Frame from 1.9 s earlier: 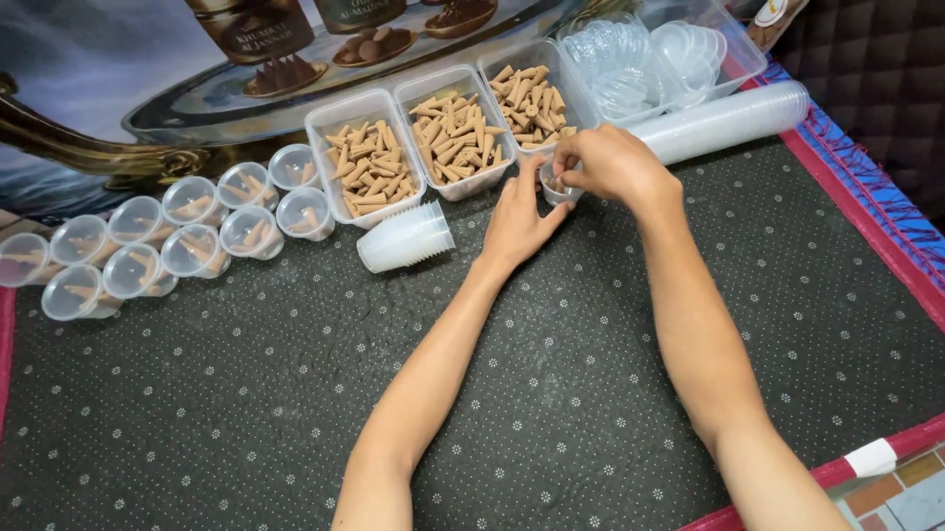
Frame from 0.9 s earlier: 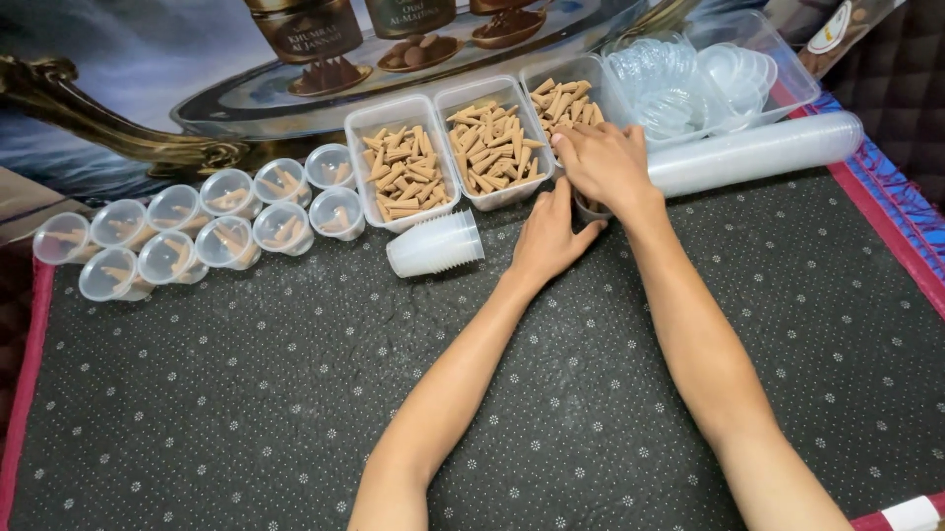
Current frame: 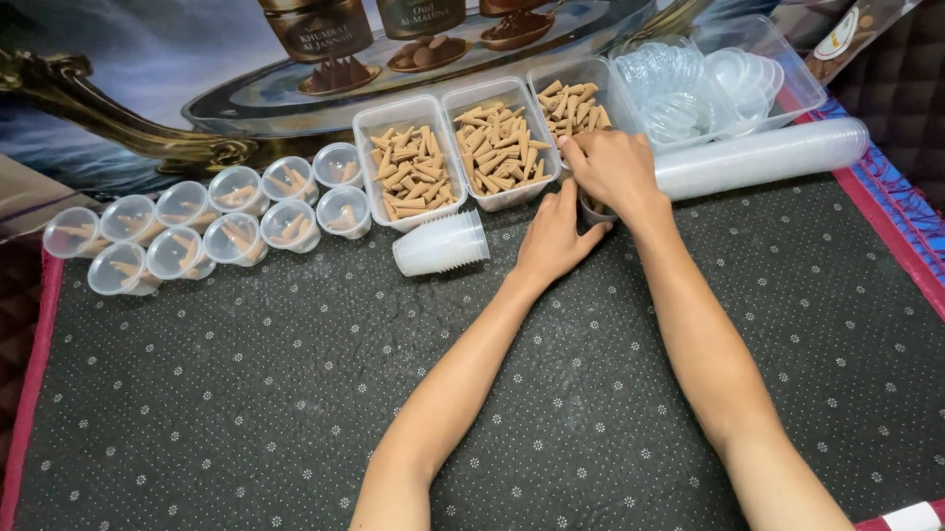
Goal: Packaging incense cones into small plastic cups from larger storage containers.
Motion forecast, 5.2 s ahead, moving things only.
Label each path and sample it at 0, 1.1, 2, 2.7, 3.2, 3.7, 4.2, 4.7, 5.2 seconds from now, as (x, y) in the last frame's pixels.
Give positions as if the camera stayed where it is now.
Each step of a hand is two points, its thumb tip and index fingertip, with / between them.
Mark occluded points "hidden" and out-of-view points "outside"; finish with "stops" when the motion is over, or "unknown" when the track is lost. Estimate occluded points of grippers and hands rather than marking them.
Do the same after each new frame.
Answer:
small clear plastic cup: (595, 209) (604, 200) (783, 199) (765, 208) (763, 209) (755, 203) (764, 195) stops
round clear plastic lid: hidden hidden hidden hidden hidden (840, 68) (773, 216) (755, 210) (756, 223)
tan incense cone: hidden (618, 188) (782, 199) (771, 202) (769, 203) (759, 196) hidden hidden hidden
left hand: (604, 227)/(581, 187) (613, 229)/(590, 177) (787, 227)/(761, 178) (766, 238)/(747, 195) (763, 236)/(746, 193) (757, 227)/(741, 184) (751, 230)/(766, 201) (748, 204)/(748, 194) (751, 203)/(763, 204)
right hand: (564, 140)/(571, 158) (633, 199)/(611, 175) (812, 141)/(807, 132) (741, 92)/(738, 83) (741, 93)/(744, 90) (825, 72)/(825, 57) (800, 208)/(792, 196) (779, 220)/(767, 208) (784, 216)/(761, 216)

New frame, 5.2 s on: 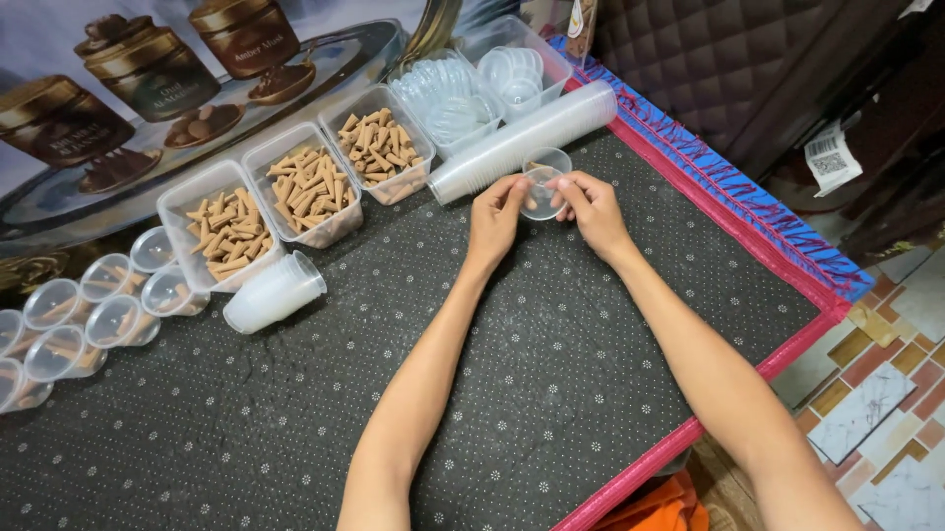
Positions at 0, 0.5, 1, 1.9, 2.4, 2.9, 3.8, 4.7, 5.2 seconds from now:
left hand: (524, 179)/(535, 176) (547, 201)/(539, 191) (516, 173)/(530, 181) (514, 179)/(522, 186) (517, 177)/(534, 180) (516, 179)/(525, 182) (510, 179)/(518, 183) (507, 178)/(515, 185) (514, 177)/(532, 180)

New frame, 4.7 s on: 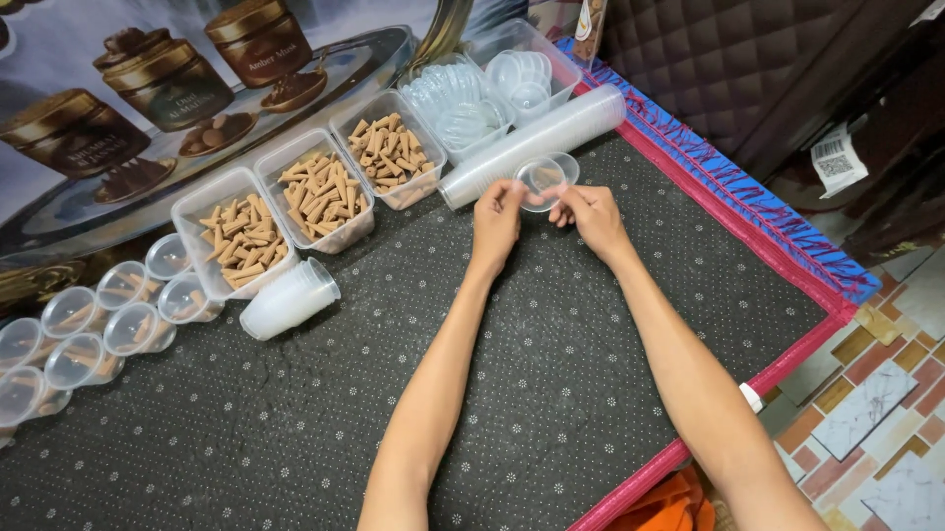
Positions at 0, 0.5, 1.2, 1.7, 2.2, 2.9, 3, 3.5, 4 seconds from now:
round clear plastic lid: (540, 184) (546, 204) (539, 184) (546, 203) (537, 186) (551, 189) (550, 187) (543, 197) (539, 187)
left hand: (517, 183)/(525, 189) (525, 182)/(542, 185) (513, 179)/(526, 180) (526, 182)/(541, 185) (512, 180)/(525, 188) (552, 202)/(544, 191) (543, 195)/(539, 194) (517, 180)/(533, 186) (518, 183)/(528, 186)
right hand: (558, 189)/(541, 196) (560, 189)/(542, 193) (557, 191)/(539, 193) (560, 187)/(540, 191) (554, 190)/(536, 196) (572, 177)/(551, 179) (571, 178)/(550, 179) (562, 187)/(541, 195) (557, 189)/(541, 203)

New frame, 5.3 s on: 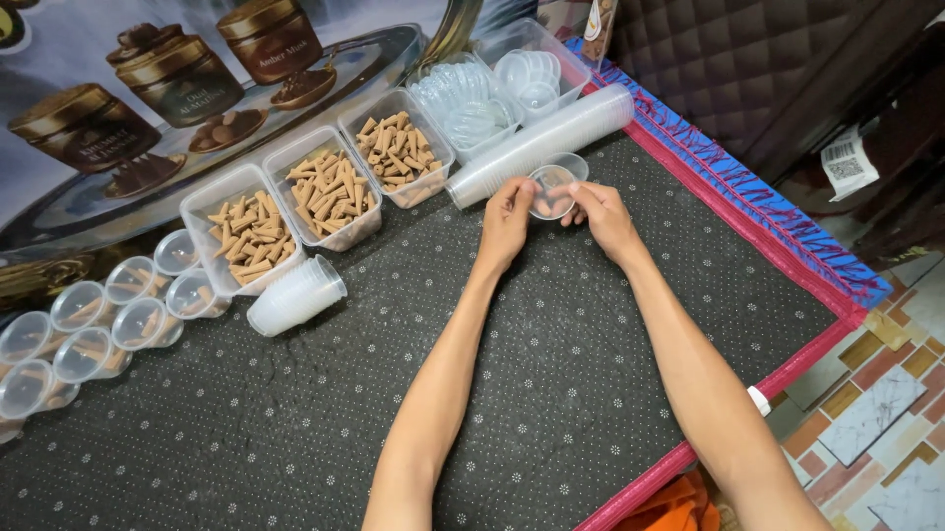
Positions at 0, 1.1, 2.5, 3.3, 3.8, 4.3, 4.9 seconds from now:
left hand: (527, 182)/(542, 187) (535, 183)/(548, 175) (520, 180)/(530, 185) (534, 182)/(541, 184) (535, 182)/(549, 173) (525, 174)/(534, 171) (562, 202)/(557, 189)

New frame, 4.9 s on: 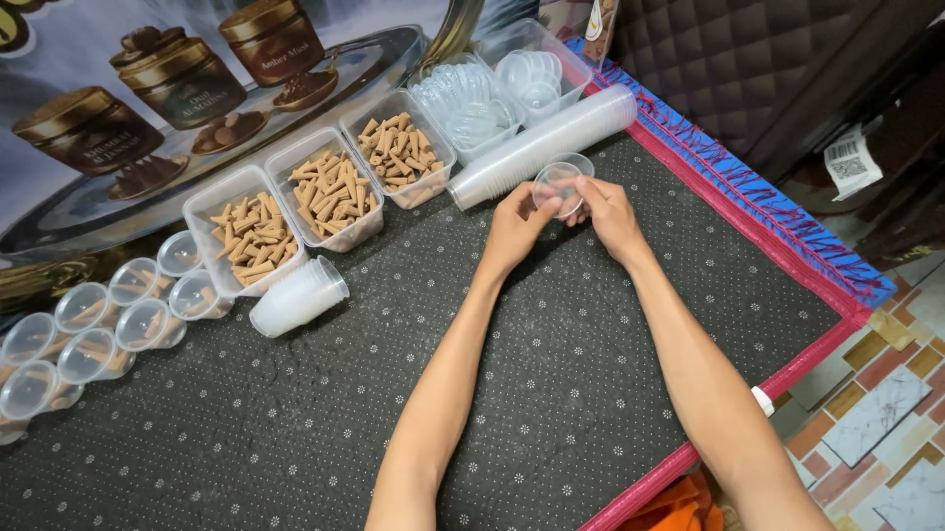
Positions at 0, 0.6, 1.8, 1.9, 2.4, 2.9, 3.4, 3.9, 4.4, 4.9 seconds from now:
small clear plastic cup: (571, 170) (571, 170) (544, 199) (544, 200) (555, 182) (555, 184) (549, 190) stops
round clear plastic lid: (558, 190) (559, 210) (542, 187) (544, 189) (556, 174) (555, 180) (549, 186) stops
left hand: (563, 203)/(558, 190) (545, 188)/(558, 186) (552, 194)/(536, 172) (551, 196)/(545, 173) (545, 191)/(542, 168) (541, 191)/(538, 169) (528, 189)/(532, 169) (535, 187)/(535, 171) (532, 191)/(528, 164) (517, 182)/(520, 172)
right hand: (579, 178)/(554, 181) (568, 191)/(545, 191) (560, 197)/(548, 179) (559, 200)/(547, 182) (556, 190)/(569, 149) (544, 204)/(546, 165) (564, 195)/(547, 177) (539, 220)/(543, 171) (549, 210)/(541, 177) (558, 198)/(547, 176)

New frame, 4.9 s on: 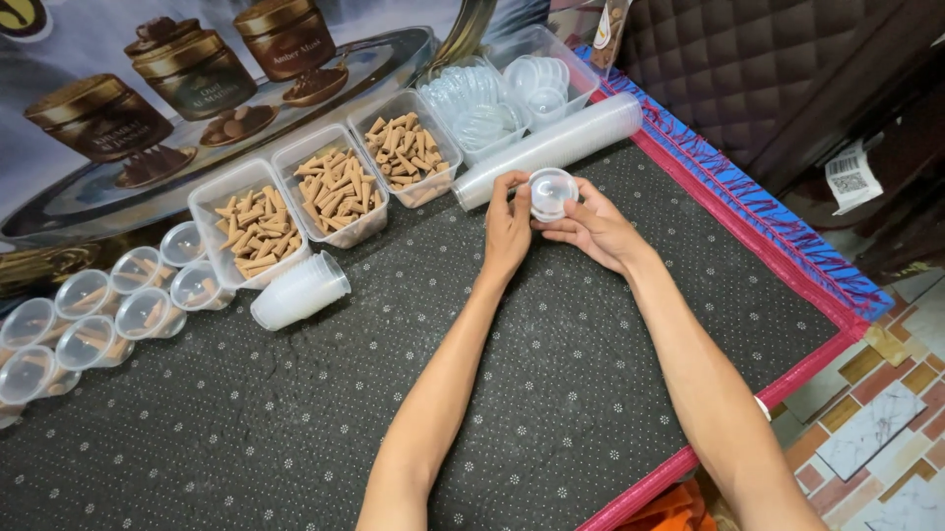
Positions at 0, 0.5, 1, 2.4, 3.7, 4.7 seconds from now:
left hand: (523, 184)/(526, 175) (544, 199)/(540, 161) (525, 182)/(522, 175) (550, 197)/(538, 163) (534, 189)/(530, 160) (527, 185)/(524, 177)

